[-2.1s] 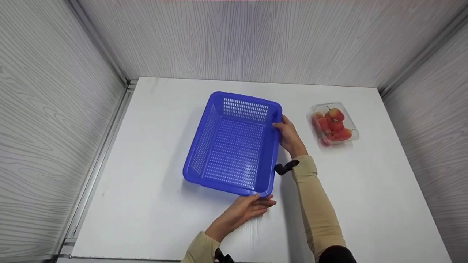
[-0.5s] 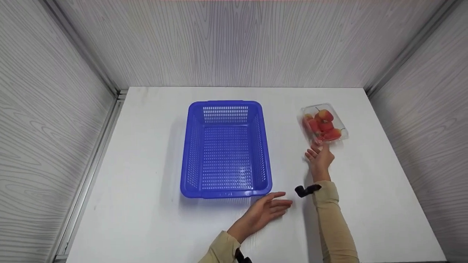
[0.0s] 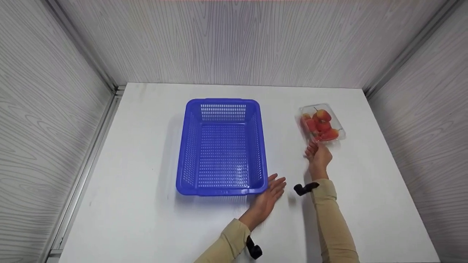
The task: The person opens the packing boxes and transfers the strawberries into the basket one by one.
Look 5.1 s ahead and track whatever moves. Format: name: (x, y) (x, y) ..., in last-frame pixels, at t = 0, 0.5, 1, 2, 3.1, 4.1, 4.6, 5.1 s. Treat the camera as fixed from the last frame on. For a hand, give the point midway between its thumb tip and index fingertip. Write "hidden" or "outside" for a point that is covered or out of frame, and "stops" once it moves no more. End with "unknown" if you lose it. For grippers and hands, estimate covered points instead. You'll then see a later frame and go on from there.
clear plastic clamshell box: (322, 125) (323, 129) (325, 137) (315, 156) stops
red and yellow strawberry: (323, 115) (323, 119) (322, 127) (307, 146) (302, 149) stops
red and yellow strawberry with stem: (330, 135) (334, 138) (338, 146) (332, 156) (328, 152) stops
left hand: (272, 174) (281, 161) (286, 156) (282, 161) (285, 167) (292, 168) stops
right hand: (312, 138) (319, 143) (327, 154) (336, 171) (306, 166) (291, 167) stops

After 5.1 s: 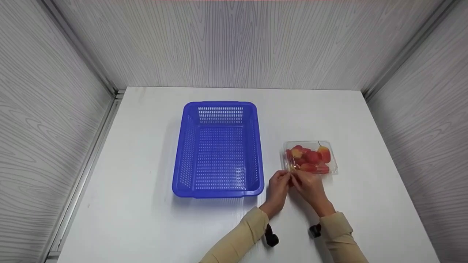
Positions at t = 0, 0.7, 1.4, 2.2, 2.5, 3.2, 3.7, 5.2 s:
left hand: (288, 170) (288, 170) (286, 169) (326, 178) (331, 173) (330, 169) (327, 169) (328, 174)
right hand: (287, 171) (287, 170) (287, 169) (332, 170) (331, 171) (330, 169) (327, 168) (333, 162)

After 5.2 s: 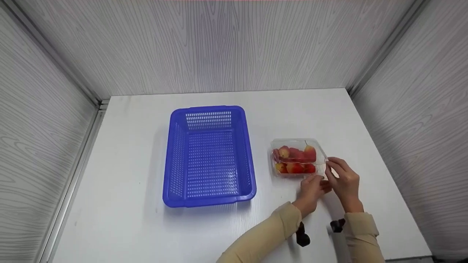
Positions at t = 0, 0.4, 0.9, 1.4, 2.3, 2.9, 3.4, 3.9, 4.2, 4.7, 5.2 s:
left hand: (319, 173) (294, 182) (280, 175) (278, 173) (277, 174) (276, 174) (281, 181) (280, 200) (241, 176) (171, 141) (165, 146)
right hand: (323, 160) (330, 146) (326, 130) (319, 132) (317, 141) (316, 144) (308, 134) (283, 138) (276, 143) (273, 148) (275, 151)

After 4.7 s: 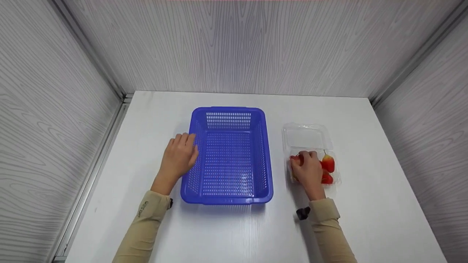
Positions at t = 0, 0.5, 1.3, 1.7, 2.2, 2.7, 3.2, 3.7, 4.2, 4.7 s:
red and yellow strawberry: (301, 159) (299, 161) (300, 163) (299, 164) (300, 162) (296, 145) (259, 116) (229, 123) (217, 134) (215, 139)
left hand: (193, 137) (185, 142) stops
right hand: (291, 153) (293, 157) (295, 159) (295, 161) (296, 159) (289, 141) (255, 114) (226, 120) (215, 132) (213, 137)

